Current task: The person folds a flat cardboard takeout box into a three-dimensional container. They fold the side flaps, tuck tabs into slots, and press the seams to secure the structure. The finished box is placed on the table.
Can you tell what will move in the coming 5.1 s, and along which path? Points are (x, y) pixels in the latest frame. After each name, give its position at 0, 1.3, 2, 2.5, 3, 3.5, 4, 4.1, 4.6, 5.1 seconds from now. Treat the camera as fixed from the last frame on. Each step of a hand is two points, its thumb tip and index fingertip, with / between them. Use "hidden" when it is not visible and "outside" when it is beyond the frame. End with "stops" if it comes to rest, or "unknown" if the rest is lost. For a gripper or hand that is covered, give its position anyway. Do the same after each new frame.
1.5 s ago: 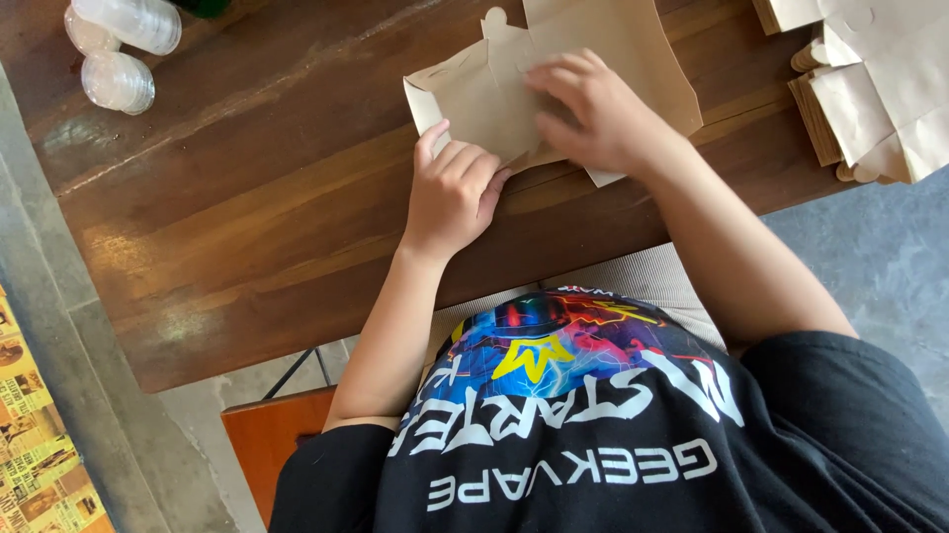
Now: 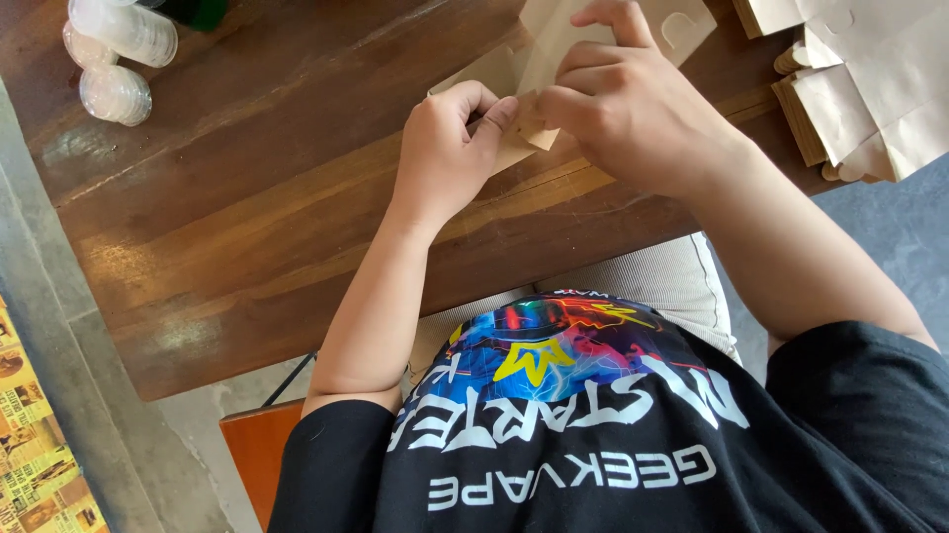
brown cardboard takeout box: (556, 67) (541, 68) (546, 65) (543, 63) (547, 60) (559, 51) (570, 93) (552, 101) (506, 98) (533, 113)
left hand: (513, 102)/(503, 136) (526, 84)/(510, 122) (530, 77)/(521, 106) (532, 79)/(527, 110) (542, 83)/(534, 103) (581, 123)/(586, 125) (472, 131)/(471, 98) (473, 141)/(470, 101) (456, 146)/(444, 95) (484, 148)/(503, 133)
right hand: (560, 86)/(550, 116) (570, 86)/(572, 52) (573, 93)/(554, 82) (601, 108)/(555, 84) (582, 99)/(573, 58) (595, 92)/(616, 135) (639, 101)/(624, 110) (618, 109)/(601, 119) (540, 164)/(532, 142) (531, 140)/(522, 160)

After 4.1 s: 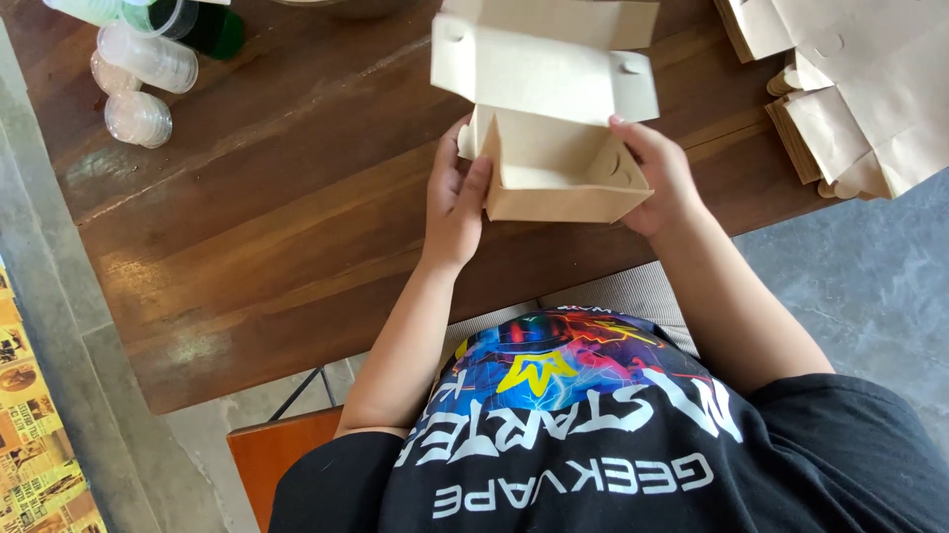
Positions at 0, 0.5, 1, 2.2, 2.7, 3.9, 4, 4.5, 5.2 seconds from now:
brown cardboard takeout box: (552, 118) (507, 117) (532, 131) (527, 132) (523, 132) (503, 132) (498, 131) (495, 153) (459, 193)
left hand: (477, 157)/(474, 120) (461, 162)/(449, 115) (487, 164)/(505, 149) (487, 157)/(516, 157) (482, 148)/(494, 118) (450, 188)/(474, 198) (452, 186)/(471, 221) (444, 168)/(435, 209) (430, 132)/(397, 154)
right hand: (615, 126)/(599, 136) (540, 178)/(532, 158) (531, 155)/(523, 175) (535, 145)/(517, 134) (530, 141)/(509, 130) (460, 221)/(453, 201) (465, 236)/(456, 212) (515, 183)/(513, 158) (518, 155)/(537, 102)

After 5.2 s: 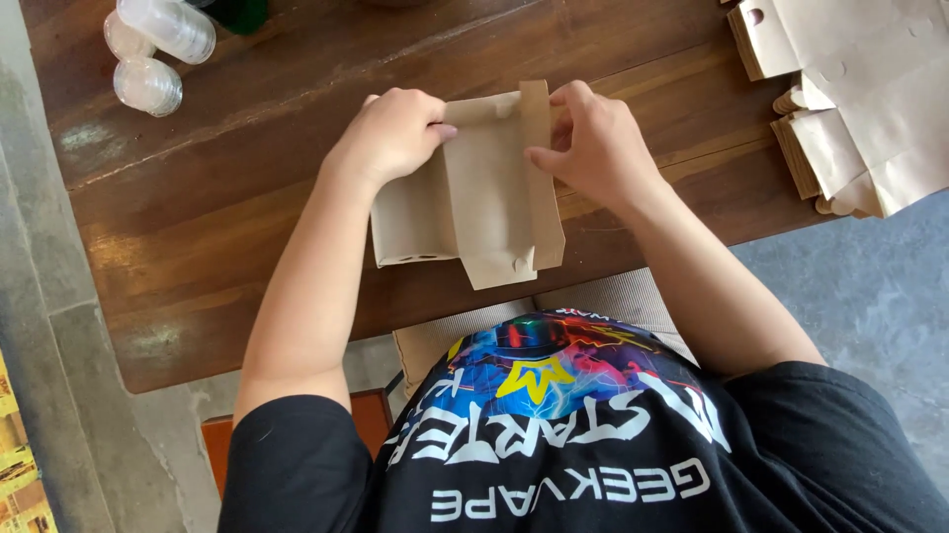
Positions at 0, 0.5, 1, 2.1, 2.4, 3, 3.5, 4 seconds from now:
brown cardboard takeout box: (472, 190) (470, 189) (456, 178) (487, 143) (484, 146) (480, 136) (480, 143) (477, 147)
left hand: (448, 127)/(414, 145) (460, 124)/(455, 97) (467, 112)/(461, 84) (567, 175)/(587, 151) (562, 234)/(512, 154) (551, 204)/(523, 147) (551, 203)/(537, 151) (551, 208)/(540, 188)
right hand: (532, 156)/(554, 107) (552, 149)/(554, 138) (560, 162)/(553, 168) (579, 179)/(582, 158) (561, 192)/(546, 165) (588, 217)/(594, 189) (569, 217)/(560, 200) (558, 206)/(560, 185)

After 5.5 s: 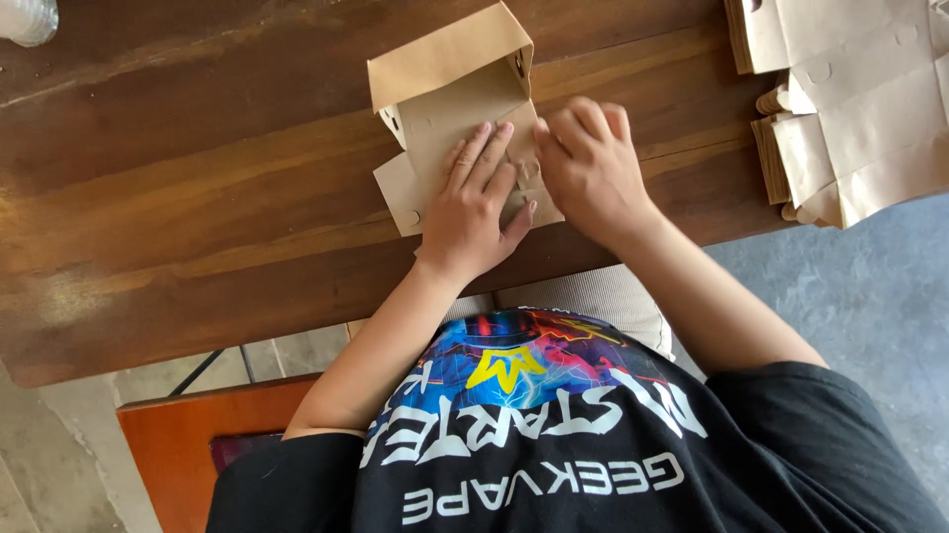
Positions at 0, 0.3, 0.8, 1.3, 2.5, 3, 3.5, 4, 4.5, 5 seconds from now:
right hand: (536, 138)/(537, 131) (564, 231)/(565, 224) (530, 109)/(539, 128) (563, 210)/(567, 217) (535, 106)/(540, 121) (561, 201)/(564, 212) (545, 154)/(549, 166) (543, 144)/(549, 158) (561, 216)/(567, 224) (526, 110)/(534, 123)

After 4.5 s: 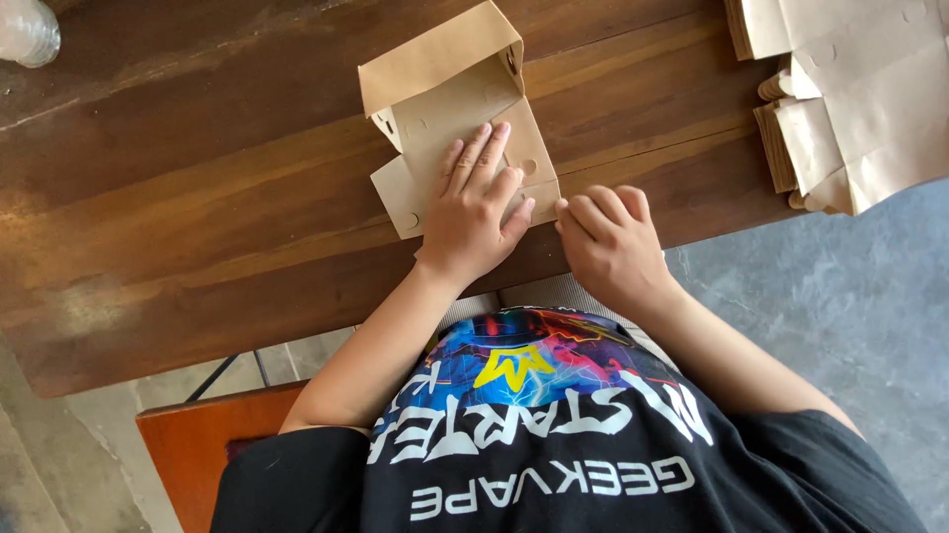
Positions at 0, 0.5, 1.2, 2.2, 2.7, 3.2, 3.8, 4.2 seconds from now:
right hand: (556, 213)/(563, 221) (518, 107)/(526, 120) (531, 132)/(539, 142) (521, 111)/(531, 121) (551, 194)/(560, 201) (543, 163)/(550, 175) (517, 131)/(524, 134) (551, 214)/(557, 218)

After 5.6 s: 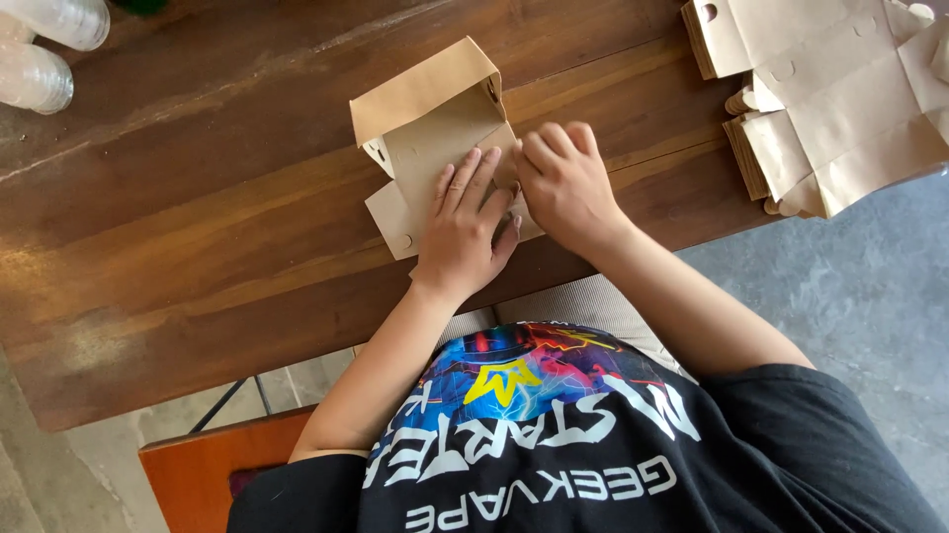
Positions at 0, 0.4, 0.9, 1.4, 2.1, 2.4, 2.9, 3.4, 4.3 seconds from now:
brown cardboard takeout box: (445, 151) (447, 152) (436, 171) (440, 168) (491, 128) (481, 125) (453, 124) (453, 125) (445, 128)
left hand: (518, 215)/(512, 193) (518, 218)/(516, 185) (395, 261)/(375, 227) (411, 248)/(380, 240) (444, 220)/(403, 183) (419, 202)/(409, 161) (410, 197)/(419, 172) (421, 197)/(414, 164) (384, 256)/(375, 240)
right hand: (514, 151)/(525, 162) (538, 209)/(550, 224) (475, 211)/(483, 151) (492, 204)/(501, 144) (578, 156)/(578, 132) (562, 155)/(562, 133) (465, 230)/(448, 149) (453, 242)/(439, 196) (444, 234)/(413, 171)

